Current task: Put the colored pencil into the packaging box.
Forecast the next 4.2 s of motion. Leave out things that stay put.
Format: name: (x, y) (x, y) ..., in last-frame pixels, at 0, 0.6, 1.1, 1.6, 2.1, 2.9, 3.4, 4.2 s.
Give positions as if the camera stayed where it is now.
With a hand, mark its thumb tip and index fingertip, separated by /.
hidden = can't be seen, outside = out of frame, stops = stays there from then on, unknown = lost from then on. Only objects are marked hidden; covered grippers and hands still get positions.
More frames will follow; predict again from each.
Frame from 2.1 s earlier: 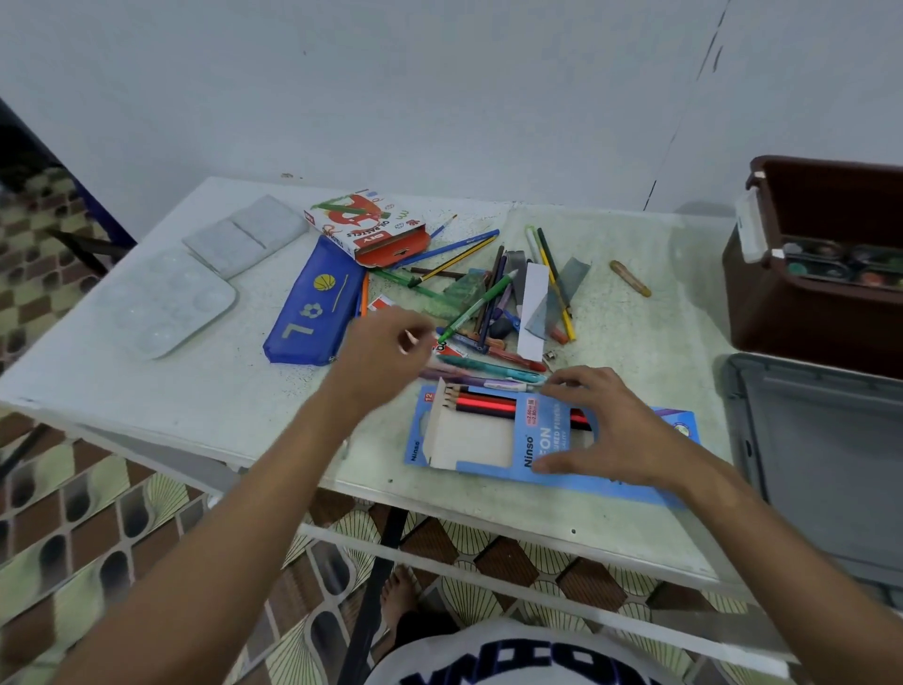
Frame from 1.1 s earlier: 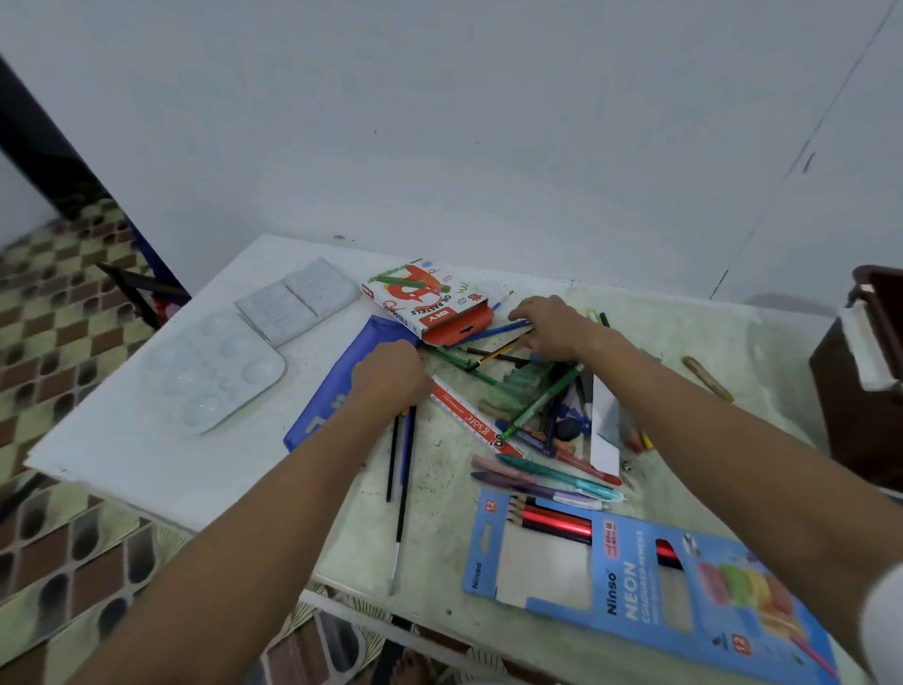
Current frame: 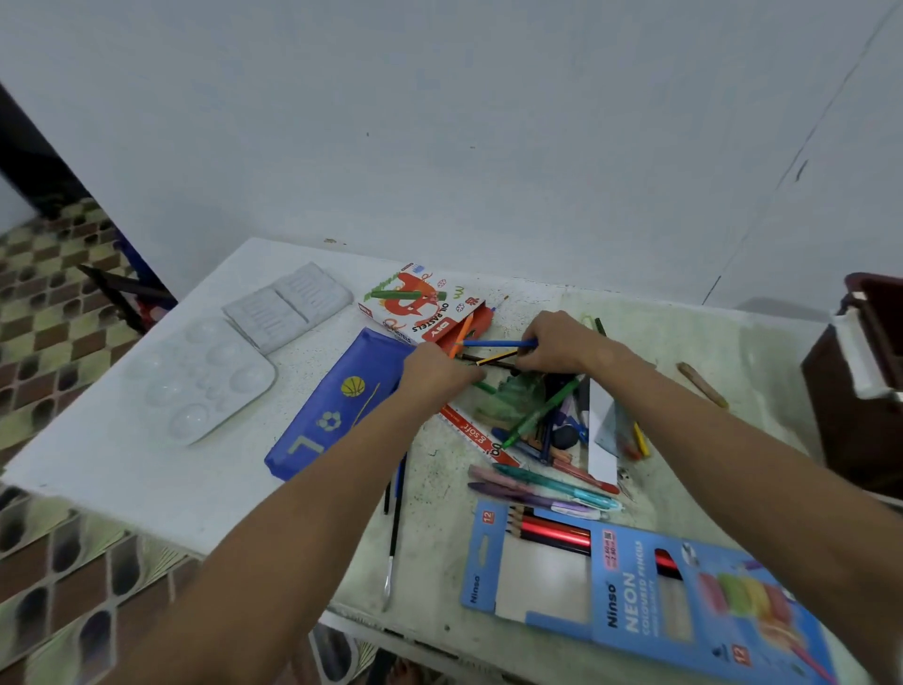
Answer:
orange colored pencil: (457, 346) (459, 349) (430, 279) (515, 368) (602, 367) (544, 519) (520, 578) (585, 613)
green colored pencil: (488, 388) (462, 361) (426, 294) (531, 362) (623, 396) (569, 542) (553, 593) hidden
blue and brown colored pencils: (505, 346) (498, 342) (531, 267) (638, 353) (699, 370) (652, 536) (645, 538) (645, 544)
left hand: (485, 370)/(452, 371) (481, 371)/(473, 375) (440, 297)/(446, 310) (560, 360)/(570, 365) (599, 376)/(575, 412) (561, 500)/(564, 538) (537, 543)/(507, 611) (586, 604)/(584, 553)
right hand: (514, 361)/(524, 358) (508, 360)/(509, 359) (527, 285)/(515, 282) (606, 353)/(595, 366) (659, 357)/(654, 388) (642, 550)/(635, 554) (645, 555)/(634, 554) (643, 565)/(634, 561)

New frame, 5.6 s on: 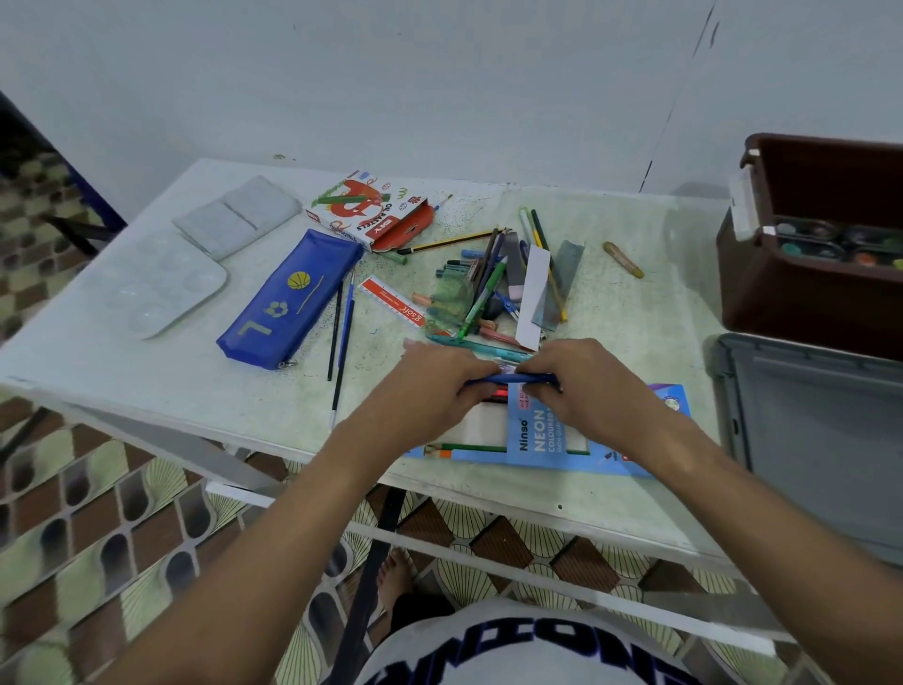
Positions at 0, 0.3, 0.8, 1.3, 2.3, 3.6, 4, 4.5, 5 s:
blue and brown colored pencils: (514, 379) (470, 396) (463, 418) (475, 425) (487, 431) (479, 437) stops
pair of dark colored pencils: (487, 264) (487, 264) (487, 264) (487, 264) (487, 264) (487, 264) (486, 265) (485, 267) (473, 285)
gray metal ruler: (563, 280) (563, 280) (563, 280) (563, 280) (563, 280) (563, 280) (569, 260) (587, 309) (587, 300)
left hand: (496, 381)/(503, 368) (427, 386)/(438, 370) (364, 441)/(406, 391) (471, 429)/(477, 389) (476, 428)/(481, 424) (480, 344)/(485, 337) (530, 286)/(542, 268) (483, 242)/(472, 255) (498, 260)/(470, 256)
right hand: (526, 380)/(510, 376) (523, 413)/(521, 363) (525, 471)/(520, 362) (524, 470)/(519, 366) (530, 464)/(525, 372) (538, 381)/(541, 348) (541, 297)/(549, 293) (542, 266)/(551, 276) (543, 281)/(572, 285)

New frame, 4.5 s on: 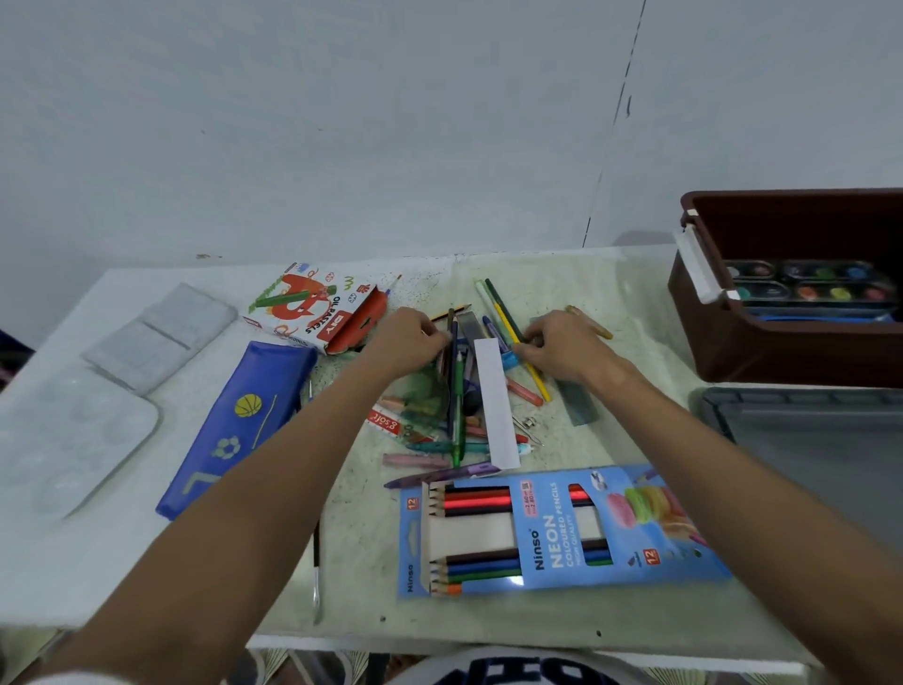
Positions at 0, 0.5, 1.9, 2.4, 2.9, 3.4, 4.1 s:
pair of dark colored pencils: (453, 353) (445, 377) (403, 525) (461, 539) (508, 555) (507, 546) (506, 556)
yellow and dark green colored pencils: (516, 340) (531, 348) (550, 463) (546, 469) (549, 467) (547, 467) (534, 436)
left hand: (447, 329)/(436, 341) (466, 345)/(437, 347) (365, 496)/(364, 510) (456, 518)/(405, 482) (510, 544)/(509, 510) (494, 525)/(498, 521) (506, 414)/(498, 396)
right hand: (512, 345)/(522, 351) (516, 360)/(547, 362) (546, 484)/(545, 464) (541, 487)/(540, 471) (546, 484)/(544, 468) (544, 487)/(543, 468) (563, 466)/(539, 440)

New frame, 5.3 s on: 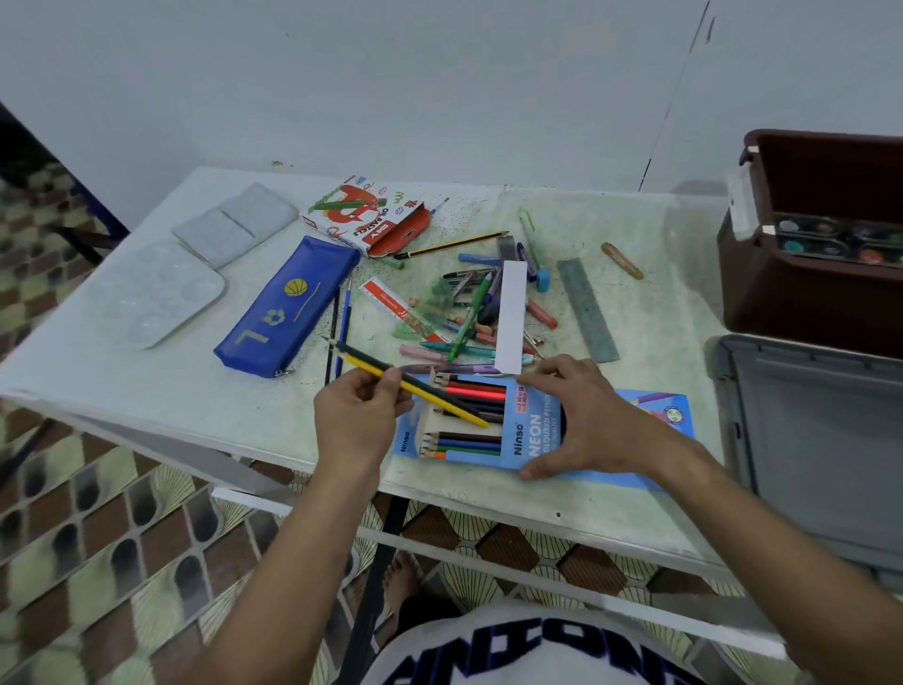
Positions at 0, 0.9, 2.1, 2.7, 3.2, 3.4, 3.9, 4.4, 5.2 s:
blue colored pencil box: (542, 431) (544, 429) (541, 436) (554, 431) (562, 425) (561, 424) (574, 422) (651, 423) (649, 413)
yellow and dark green colored pencils: (416, 386) (483, 427) (476, 439) hidden hidden hidden hidden hidden hidden
left hand: (390, 368)/(399, 381) (465, 425)/(464, 420) (455, 428)/(400, 378) (480, 417)/(473, 407) (489, 404)/(479, 391) (493, 403)/(481, 389) (501, 401)/(494, 400) (613, 396)/(623, 373) (579, 363)/(566, 353)
right hand: (515, 471)/(517, 366) (511, 468)/(517, 367) (532, 485)/(529, 395) (523, 481)/(528, 386) (528, 473)/(539, 390) (525, 470)/(540, 390) (523, 457)/(545, 380) (626, 370)/(671, 336) (650, 394)/(679, 362)

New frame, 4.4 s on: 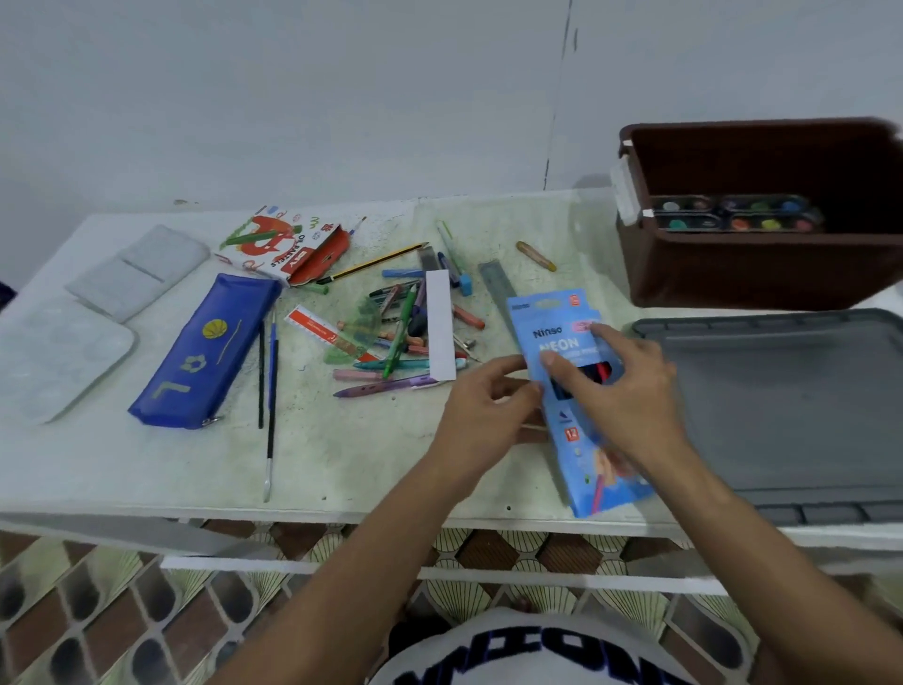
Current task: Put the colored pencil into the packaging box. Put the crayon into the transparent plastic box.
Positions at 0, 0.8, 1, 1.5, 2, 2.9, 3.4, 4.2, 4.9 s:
blue colored pencil box: (581, 403) (585, 391) (577, 379) (579, 371) stops
transparent plastic crayon box: (138, 271) (138, 271) (138, 271) (138, 271) (138, 271) (148, 211) (346, 390) (372, 459) (362, 452)
green transparent protractor: (360, 333) (360, 333) (360, 333) (360, 333) (360, 333) (360, 333) (360, 333) (360, 333) (349, 318)
left hand: (537, 384)/(544, 361) (507, 358)/(496, 351) (507, 363)/(494, 354) (356, 321)/(355, 301) (67, 338)/(47, 329) (91, 238)/(88, 210) (282, 373)/(273, 319) (334, 415)/(341, 415) (354, 329)/(362, 305)
right hand: (544, 358)/(581, 320) (574, 376)/(595, 342) (567, 367)/(589, 335) (404, 324)/(405, 303) (132, 305)/(141, 287) (197, 215)/(197, 217) (388, 381)/(395, 336) (412, 444)/(431, 412) (406, 345)/(437, 318)

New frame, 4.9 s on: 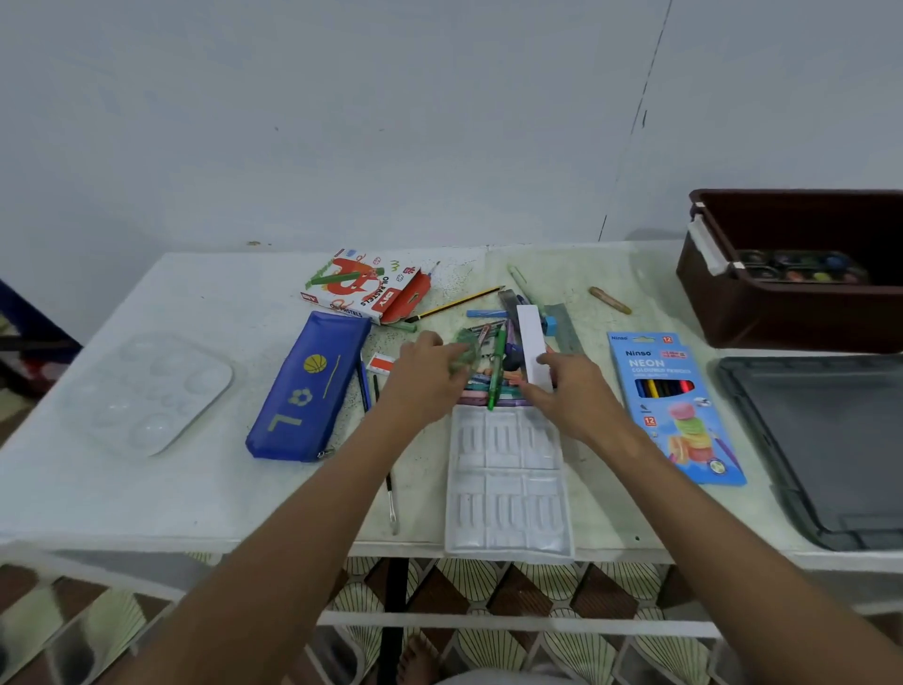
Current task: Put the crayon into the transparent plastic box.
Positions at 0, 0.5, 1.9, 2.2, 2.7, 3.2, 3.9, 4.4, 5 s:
white rectangular strip: (535, 349) (565, 335) (551, 326) stops
green transparent protractor: (459, 353) (411, 348) (400, 349) stops
black crayon: hidden (472, 339) (446, 423) (452, 428) (453, 430) (454, 420) stops
brown crayon: hidden (476, 346) (478, 412) (466, 433) (464, 432) (465, 422) stops
green crayon: hidden (467, 337) (467, 337) (467, 337) (467, 337) (467, 337) (457, 342) (452, 360) (478, 426)
dark green crayon: hidden (473, 331) (473, 331) (473, 331) (473, 331) (473, 331) (478, 339) (499, 345) (493, 434)
left hand: (467, 363)/(468, 341) (415, 356)/(407, 349) (448, 398)/(456, 385) (469, 414)/(453, 405) (461, 426)/(463, 414) (448, 367)/(452, 363) (460, 344)/(457, 346) (447, 380)/(449, 376) (488, 446)/(480, 450)
right hand: (519, 379)/(539, 354) (563, 352)/(575, 346) (476, 427)/(484, 419) (459, 434)/(469, 421) (466, 440)/(460, 408) (479, 383)/(472, 371) (483, 350)/(480, 345) (502, 344)/(495, 337) (483, 415)/(492, 408)

